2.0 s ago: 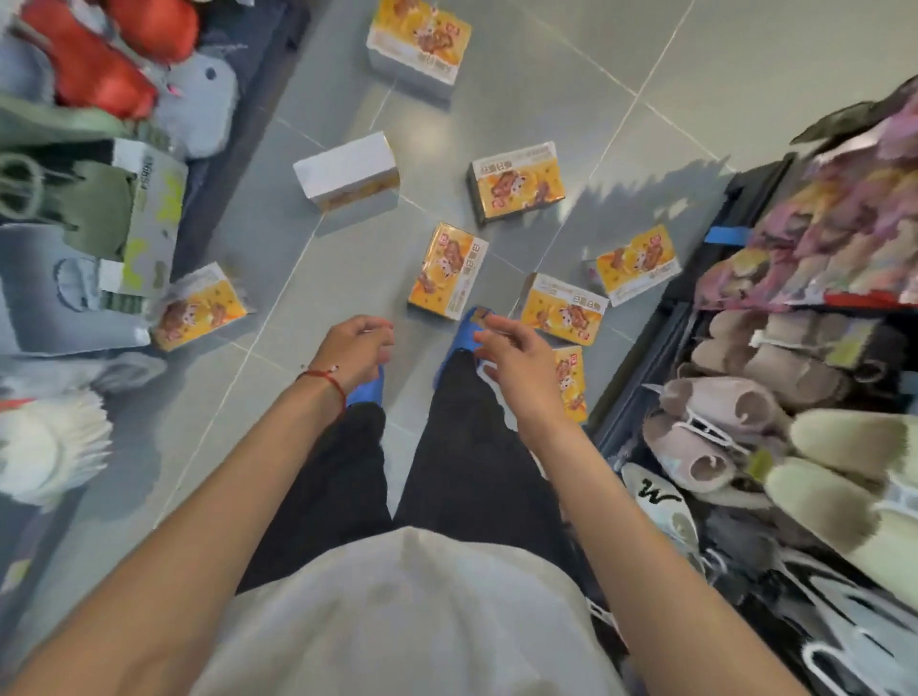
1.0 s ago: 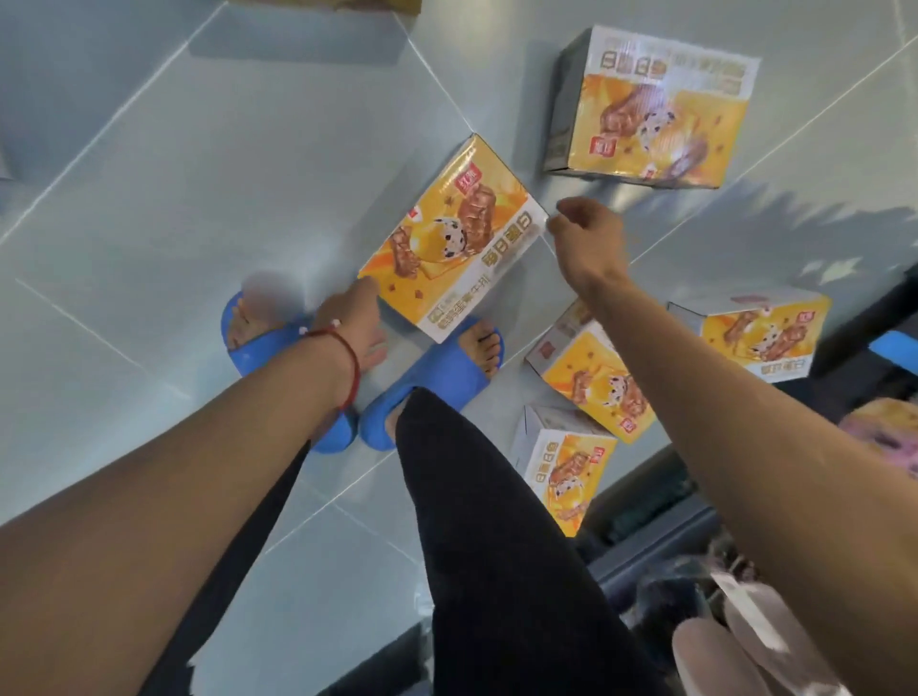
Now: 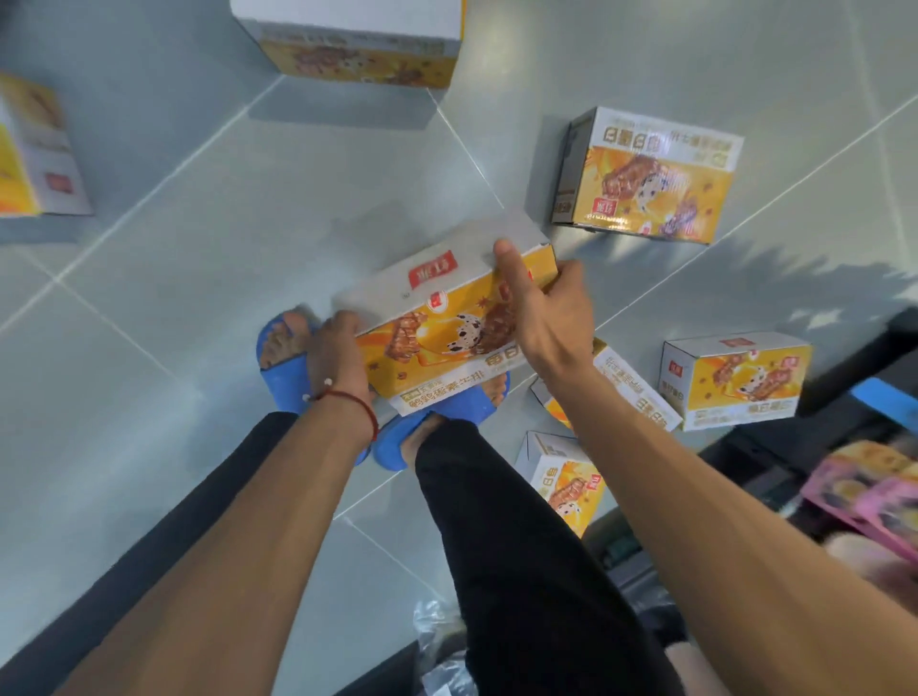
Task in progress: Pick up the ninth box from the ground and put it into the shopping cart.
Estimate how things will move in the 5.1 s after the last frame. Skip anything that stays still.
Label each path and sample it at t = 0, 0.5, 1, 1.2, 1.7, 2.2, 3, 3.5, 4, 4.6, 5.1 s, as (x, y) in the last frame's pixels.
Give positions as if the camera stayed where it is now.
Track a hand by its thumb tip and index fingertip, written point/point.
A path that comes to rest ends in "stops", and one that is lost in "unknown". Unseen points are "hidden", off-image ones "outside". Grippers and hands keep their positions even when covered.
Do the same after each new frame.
yellow and white snack box: (448, 313) (173, 529) hidden hidden hidden hidden hidden hidden hidden hidden hidden
left hand: (354, 303)/(355, 319) outside unknown
right hand: (503, 233)/(531, 267) (324, 596)/(497, 411) unknown

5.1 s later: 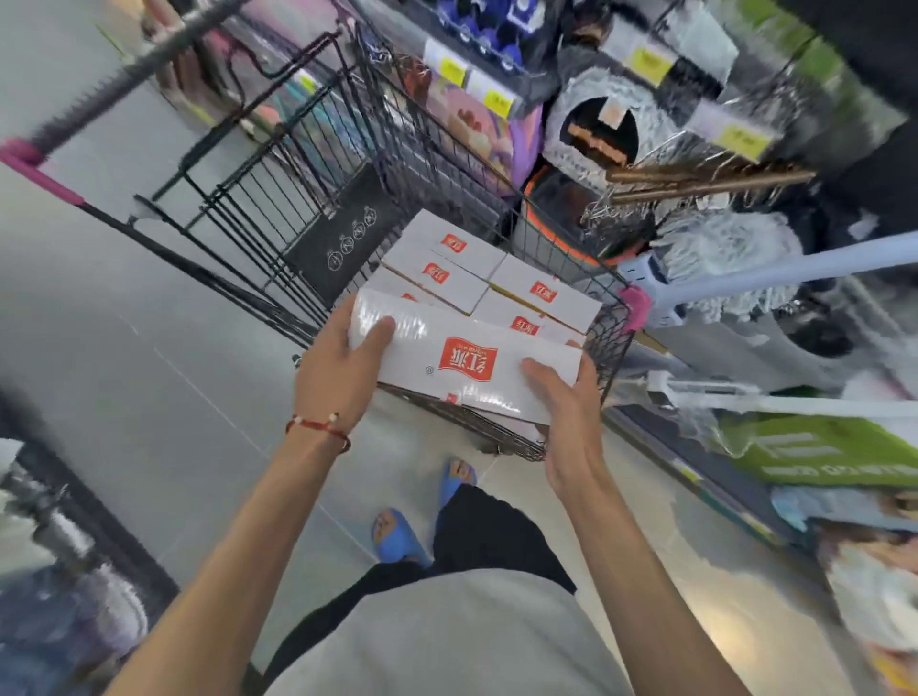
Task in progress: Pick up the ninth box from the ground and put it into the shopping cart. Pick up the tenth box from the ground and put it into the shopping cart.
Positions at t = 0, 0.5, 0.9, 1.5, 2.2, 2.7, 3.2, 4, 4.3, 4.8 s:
yellow and white snack box: (465, 357) (474, 293) (459, 259) (450, 215) (453, 212) (450, 210) (450, 210) hidden hidden hidden
left hand: (386, 317)/(378, 293) (419, 240)/(412, 236) (416, 208)/(410, 214) (425, 185)/(409, 176) (430, 194)/(411, 175) (415, 232)/(406, 200) (456, 318)/(462, 287) outside outside outside
right hand: (519, 364)/(547, 336) (530, 297)/(558, 301) (497, 255)/(531, 267) (463, 223)/(502, 213) (465, 222)/(501, 210) (483, 268)/(497, 250) (509, 382)/(530, 362) outside outside outside

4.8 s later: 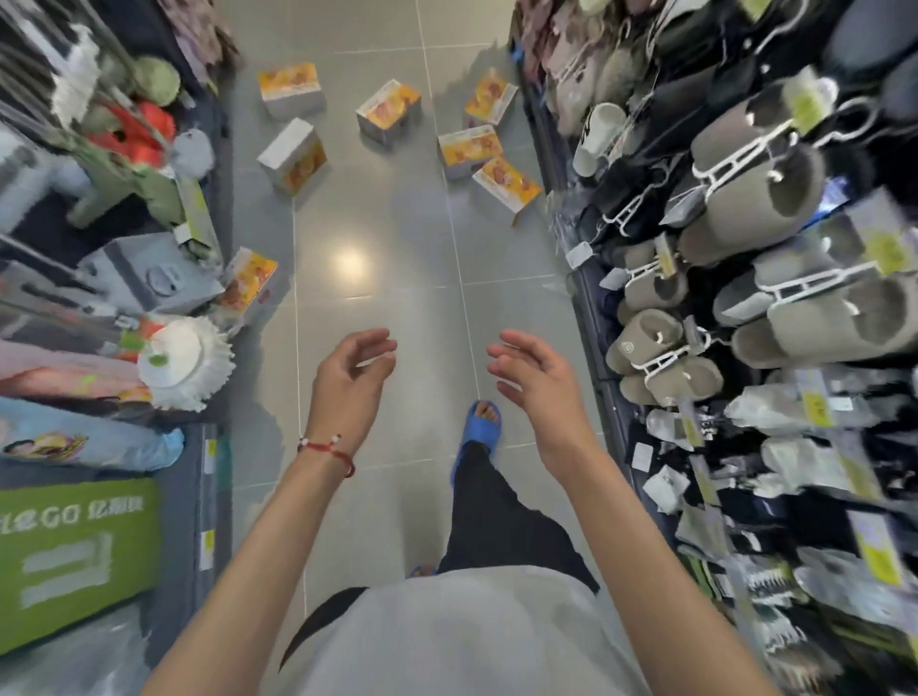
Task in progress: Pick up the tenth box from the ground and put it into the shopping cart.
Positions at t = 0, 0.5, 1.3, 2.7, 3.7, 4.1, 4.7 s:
yellow and white snack box: (506, 185) (506, 185) (506, 185) (507, 183) (491, 92) (466, 2) outside
left hand: (388, 359)/(389, 334) (441, 109)/(447, 91) (472, 6)/(475, 9) (493, 169)/(487, 174) (479, 46)/(461, 77) outside outside
right hand: (499, 366)/(498, 339) (520, 112)/(517, 91) (527, 16)/(527, 16) (527, 179)/(532, 201) (514, 90)/(521, 112) outside/(515, 18) outside

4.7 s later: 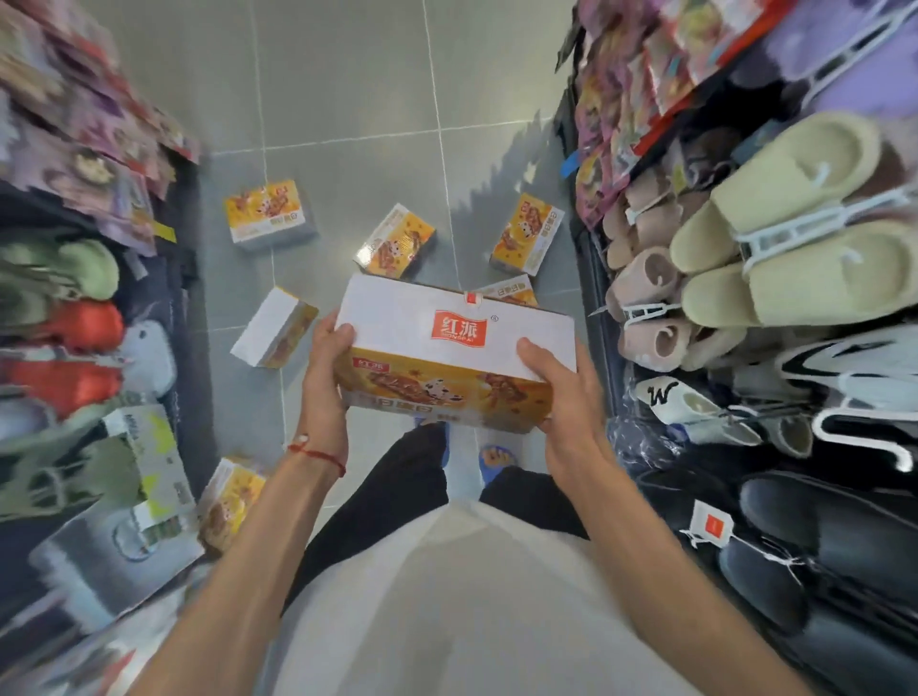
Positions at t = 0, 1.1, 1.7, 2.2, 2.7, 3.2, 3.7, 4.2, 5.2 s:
yellow and white snack box: (453, 352) outside outside outside outside outside outside outside outside
left hand: (349, 328)/(362, 321) outside outside outside outside outside outside outside outside
right hand: (520, 346)/(540, 326) outside outside outside outside outside outside outside outside

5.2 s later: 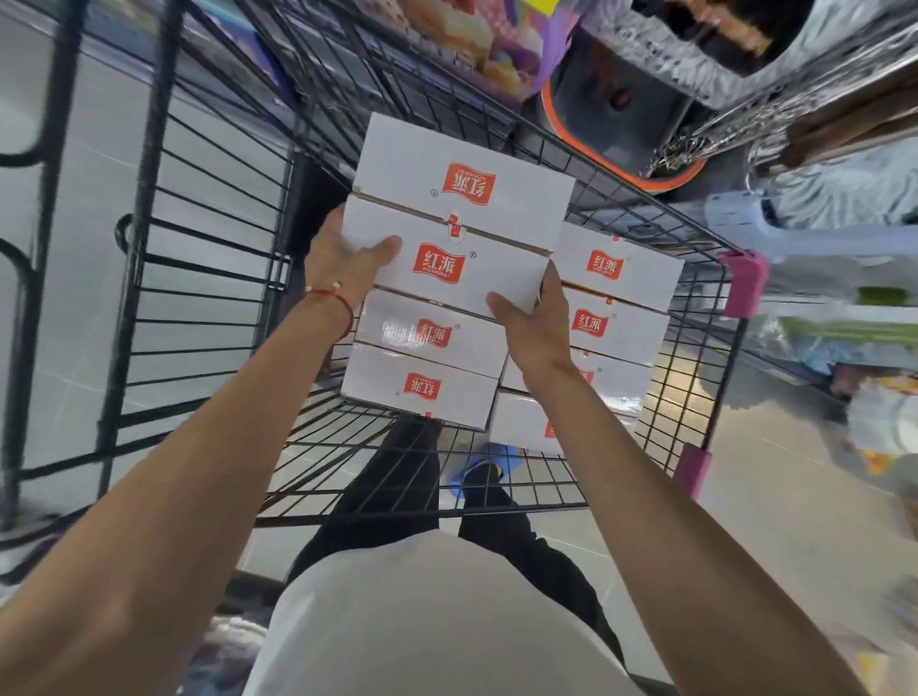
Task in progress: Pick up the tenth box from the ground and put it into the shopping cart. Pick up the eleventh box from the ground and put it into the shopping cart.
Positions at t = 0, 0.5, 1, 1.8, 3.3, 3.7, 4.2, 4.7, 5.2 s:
left hand: (396, 241)/(361, 211) (434, 293)/(364, 236) (666, 519)/(672, 462) outside outside outside outside outside outside
right hand: (491, 297)/(527, 257) (581, 396)/(591, 351) (763, 620)/(784, 602) outside outside outside outside outside outside

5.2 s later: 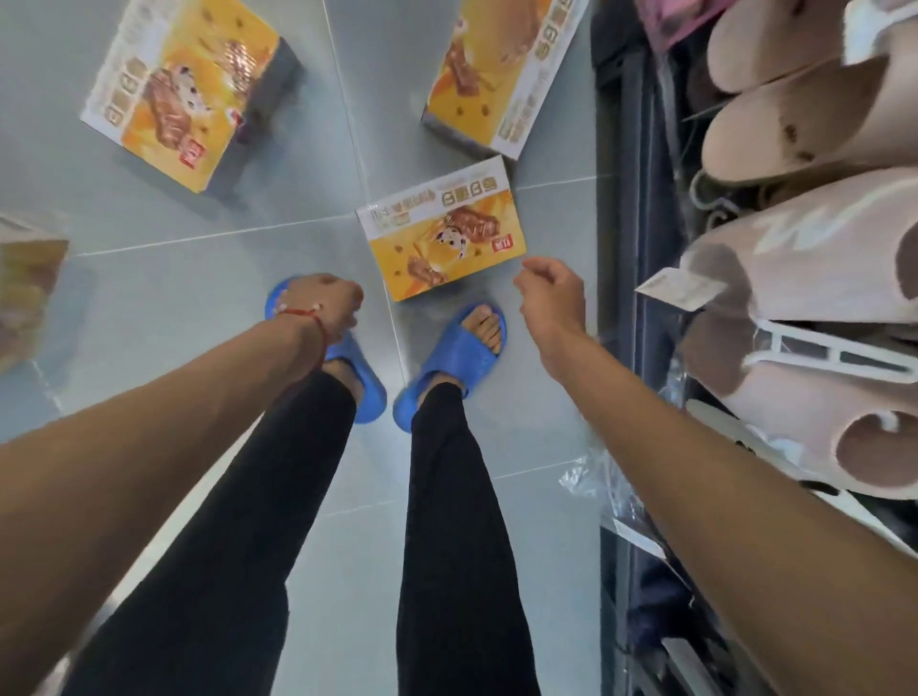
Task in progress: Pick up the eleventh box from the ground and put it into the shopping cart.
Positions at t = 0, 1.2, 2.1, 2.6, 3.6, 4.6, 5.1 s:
yellow and white snack box: (442, 230) (421, 245) outside hidden outside outside outside
left hand: (355, 297)/(363, 297) (346, 248)/(320, 249) unknown
right hand: (524, 280)/(520, 263) (473, 243)/(505, 248) unknown

